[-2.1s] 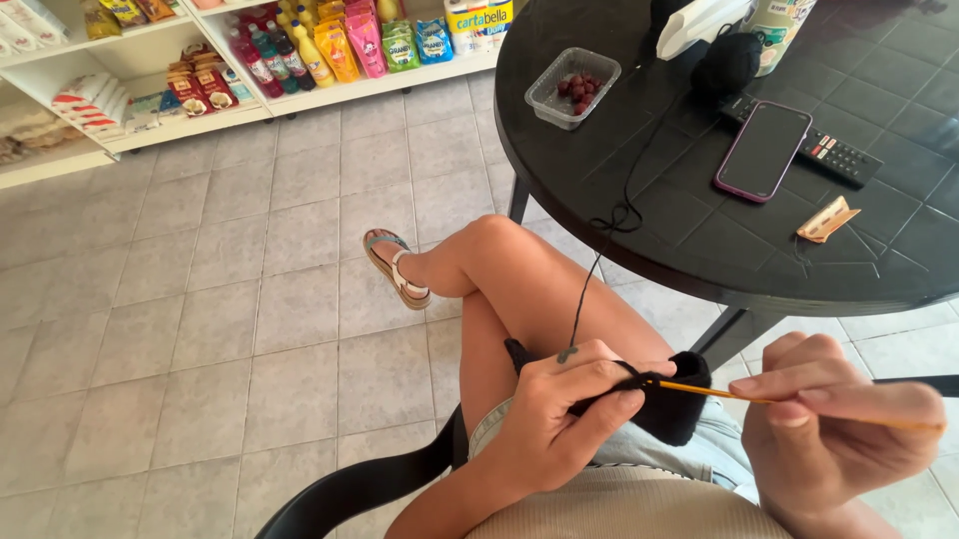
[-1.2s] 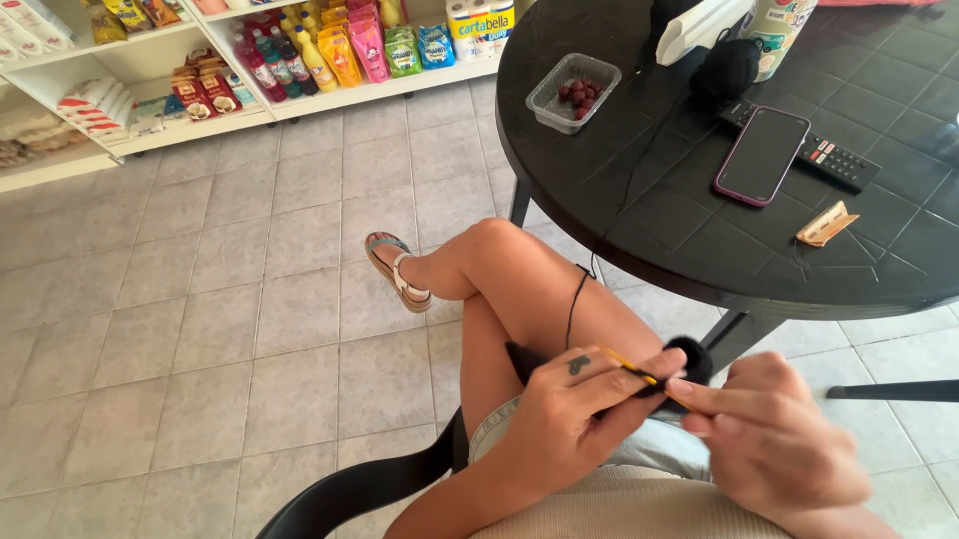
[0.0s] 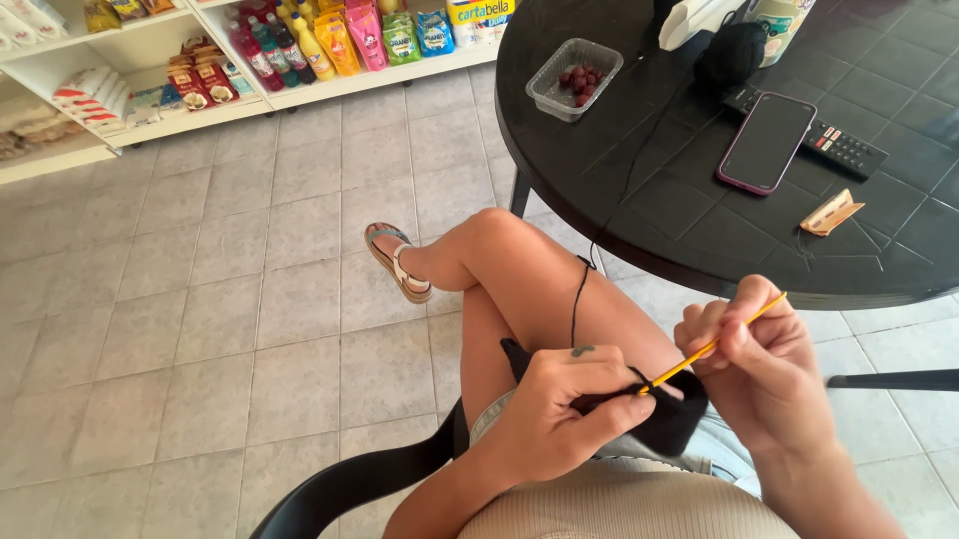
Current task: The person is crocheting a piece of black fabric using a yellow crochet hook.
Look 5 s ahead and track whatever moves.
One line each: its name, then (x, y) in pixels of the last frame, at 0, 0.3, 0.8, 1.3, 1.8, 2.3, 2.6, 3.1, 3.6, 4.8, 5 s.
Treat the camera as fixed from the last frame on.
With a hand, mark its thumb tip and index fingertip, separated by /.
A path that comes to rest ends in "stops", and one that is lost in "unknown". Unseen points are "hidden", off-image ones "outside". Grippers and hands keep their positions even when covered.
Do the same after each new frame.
yellow crochet hook: (712, 346) (751, 351) (735, 401) (674, 403) (742, 369) (771, 374) (713, 359) (686, 403) (749, 363) (695, 413) (696, 395)
black crocheted fabric: (659, 415) (657, 394) (657, 375) (659, 357) (657, 385) (656, 407) (660, 388) (662, 349) (659, 421) (650, 364) (644, 366)
left hand: (646, 397)/(613, 424) (644, 385)/(650, 388) (637, 371)/(658, 340) (638, 369)/(638, 355) (642, 373)/(616, 407) (644, 389)/(635, 410) (656, 384)/(650, 383) (650, 369)/(648, 355) (661, 407)/(690, 373) (638, 364)/(637, 357) (653, 389)/(671, 376)
right hand: (727, 330)/(736, 335) (767, 341)/(781, 343) (762, 411)/(783, 414) (676, 429)/(699, 429) (753, 372)/(785, 373) (790, 363)/(807, 369) (729, 353)/(744, 358) (687, 420)/(699, 424) (758, 360)/(774, 362) (702, 426)/(707, 427) (707, 413)/(715, 415)

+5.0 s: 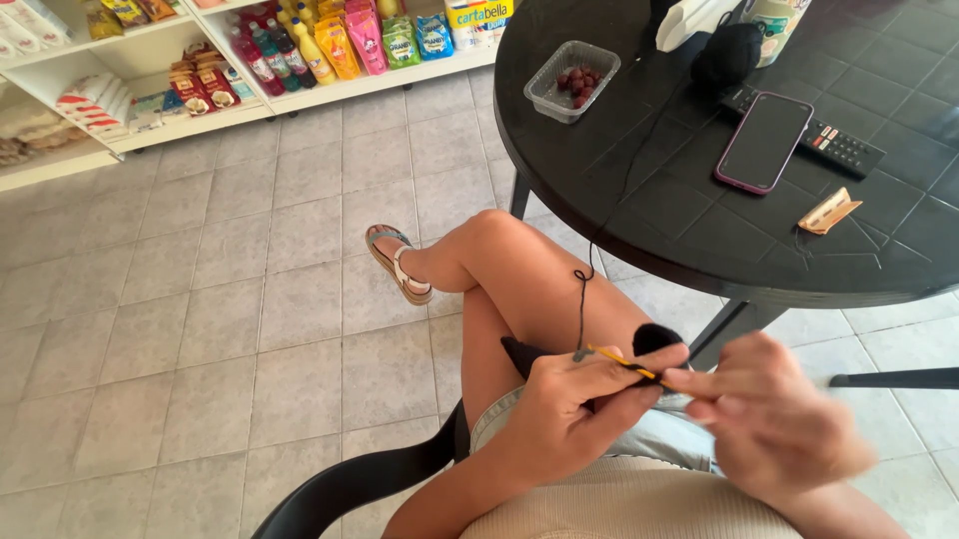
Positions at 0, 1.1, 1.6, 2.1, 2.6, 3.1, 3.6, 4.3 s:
yellow crochet hook: (694, 391) (686, 363) (671, 355) (709, 283) (754, 220) (677, 303) (731, 322) (821, 365)
black crocheted fabric: (641, 362) (640, 367) (634, 363) (649, 395) (648, 356) (613, 402) (612, 444) (606, 448)
left hand: (651, 385)/(669, 372) (636, 362)/(656, 327) (642, 392)/(672, 278) (668, 322)/(659, 243) (576, 333)/(539, 345) (650, 338)/(641, 331) (653, 384)/(662, 360) (654, 383)/(681, 356)
right hand: (706, 409)/(713, 411) (702, 371)/(685, 359) (645, 381)/(667, 366) (705, 294)/(717, 307) (746, 244)/(774, 235) (665, 311)/(679, 311) (744, 315)/(738, 319) (811, 363)/(873, 357)

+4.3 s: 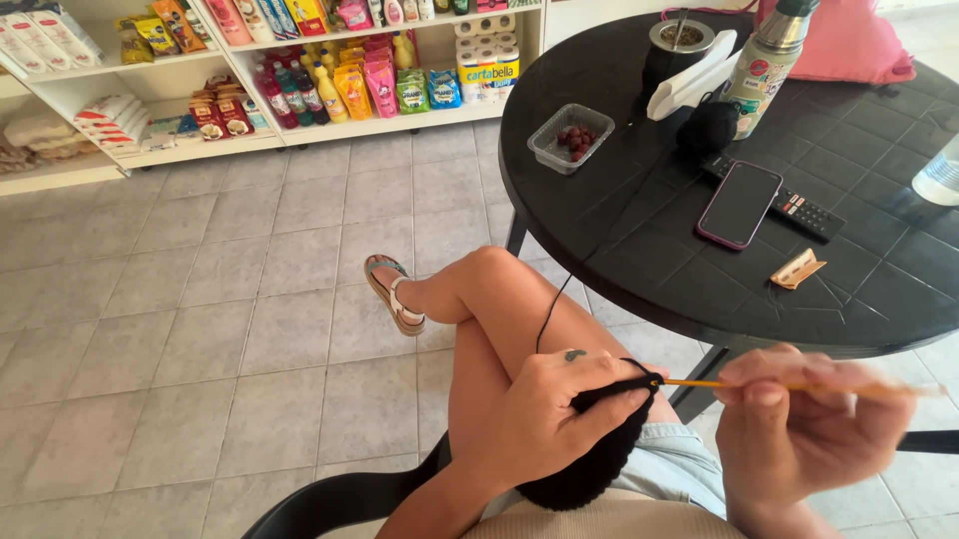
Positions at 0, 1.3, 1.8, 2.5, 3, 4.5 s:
yellow crochet hook: (779, 386) (725, 358) (686, 402) (743, 368) (726, 357) (719, 370)
black crocheted fabric: (595, 452) (605, 455) (605, 460) (586, 479) (582, 476) (600, 441)
left hand: (639, 394)/(662, 374) (649, 392)/(664, 370) (650, 387)/(658, 364) (651, 447)/(677, 440) (656, 440)/(674, 433) (637, 382)/(645, 374)
right hand: (771, 384)/(821, 381) (732, 356)/(754, 352) (675, 403)/(696, 419) (749, 364)/(759, 358) (726, 348)/(737, 343) (713, 373)/(728, 371)

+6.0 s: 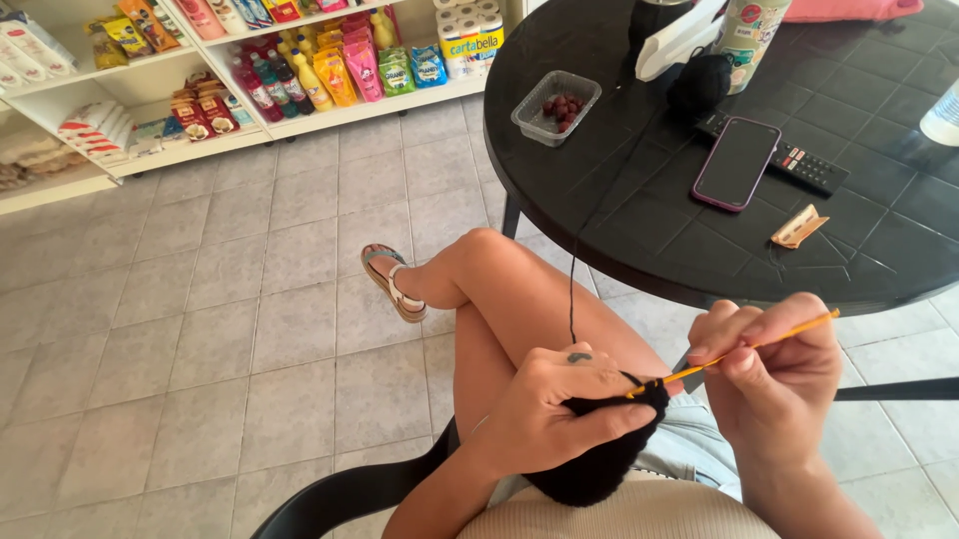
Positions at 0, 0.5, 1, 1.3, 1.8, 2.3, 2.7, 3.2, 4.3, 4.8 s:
yellow crochet hook: (731, 355) (726, 342) (761, 345) (748, 393) (701, 427) (742, 386) (773, 372) (738, 367) (751, 367) (711, 347)
black crocheted fabric: (596, 452) (576, 461) (582, 446) (586, 448) (596, 445) (605, 444) (597, 445) (601, 441) (586, 469) (573, 459)
left hand: (647, 410)/(654, 406) (638, 437)/(658, 429) (646, 397)/(641, 400) (647, 396)/(651, 385) (649, 375)/(635, 375) (642, 387)/(647, 382) (637, 387)/(638, 389) (648, 379)/(629, 390) (649, 444)/(647, 438) (637, 434)/(637, 430)
right hand: (738, 354)/(753, 349) (731, 329)/(739, 329) (754, 341)/(771, 342) (752, 394)/(793, 391) (678, 395)/(688, 413) (730, 389)/(766, 390) (778, 365)/(816, 363) (743, 365)/(776, 371) (764, 369)/(776, 354) (718, 331)/(730, 335)

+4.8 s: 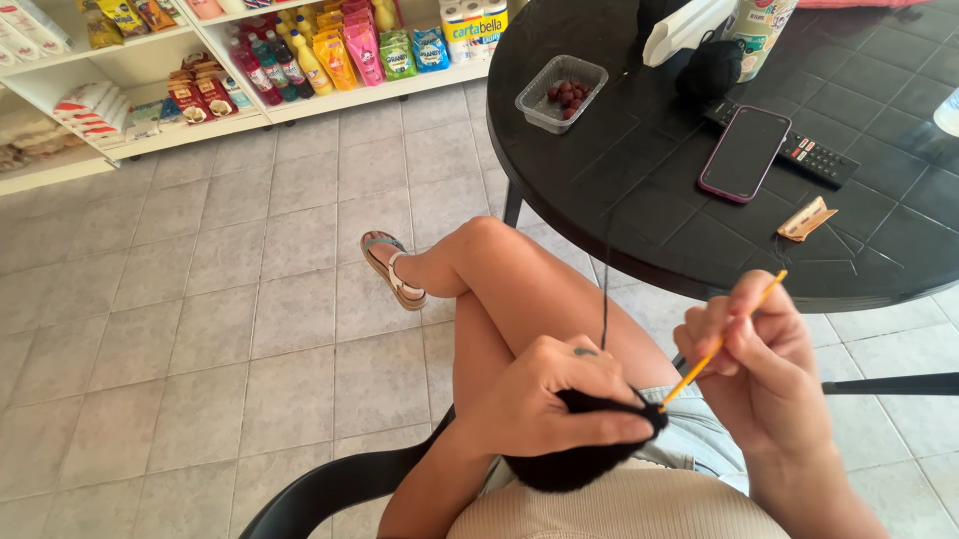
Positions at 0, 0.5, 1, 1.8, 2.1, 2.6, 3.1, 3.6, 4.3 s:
yellow crochet hook: (722, 340) (754, 344) (682, 403) (763, 347) (726, 345) (691, 387) (744, 343) (703, 328) (682, 335)
black crocheted fabric: (578, 452) (588, 434) (590, 424) (601, 420) (601, 421) (607, 433) (593, 451) (580, 443) (600, 417)
left hand: (645, 428)/(644, 424) (651, 384)/(648, 384) (626, 349)/(624, 345) (627, 367)/(632, 375) (638, 358)/(625, 356) (648, 370)/(657, 350) (647, 414)/(667, 406) (641, 404)/(632, 409) (635, 371)/(622, 370)
right hand: (730, 324)/(742, 328) (758, 336)/(775, 340) (678, 410)/(698, 429) (773, 341)/(789, 344) (740, 342)/(735, 345) (687, 391)/(696, 405) (756, 334)/(762, 336) (712, 307)/(722, 313) (694, 323)/(703, 336)

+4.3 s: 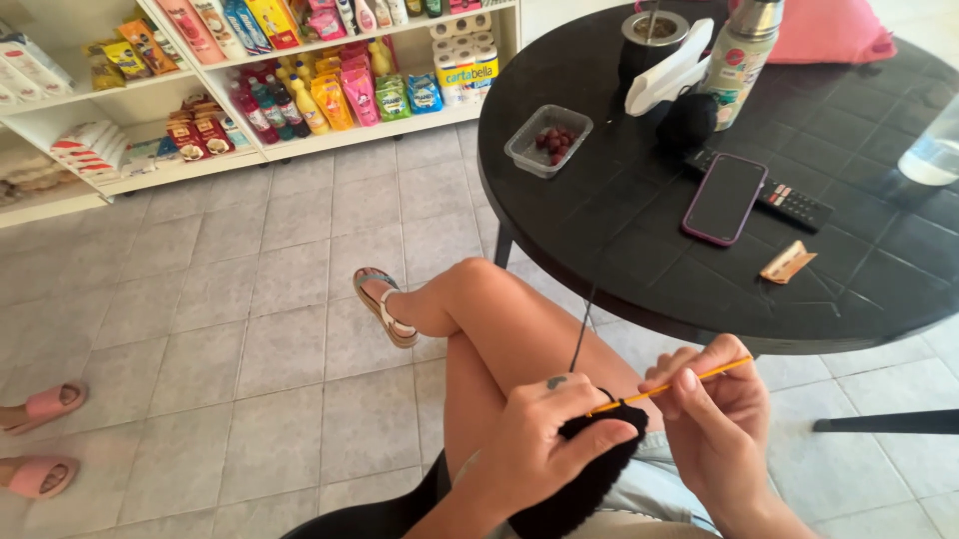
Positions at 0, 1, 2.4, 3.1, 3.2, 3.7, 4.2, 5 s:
yellow crochet hook: (671, 385) (511, 297) (383, 364) (476, 352) (493, 339) (531, 263) (532, 267) (611, 335)
black crocheted fabric: (592, 472) (454, 441) (421, 465) (477, 480) (486, 469) (505, 397) (495, 391) (523, 458)
left hand: (625, 425)/(613, 421) (464, 387)/(447, 386) (316, 433)/(335, 426) (396, 423)/(403, 410) (416, 409)/(424, 400) (474, 323)/(479, 333) (461, 342)/(464, 342) (557, 408)/(557, 363)

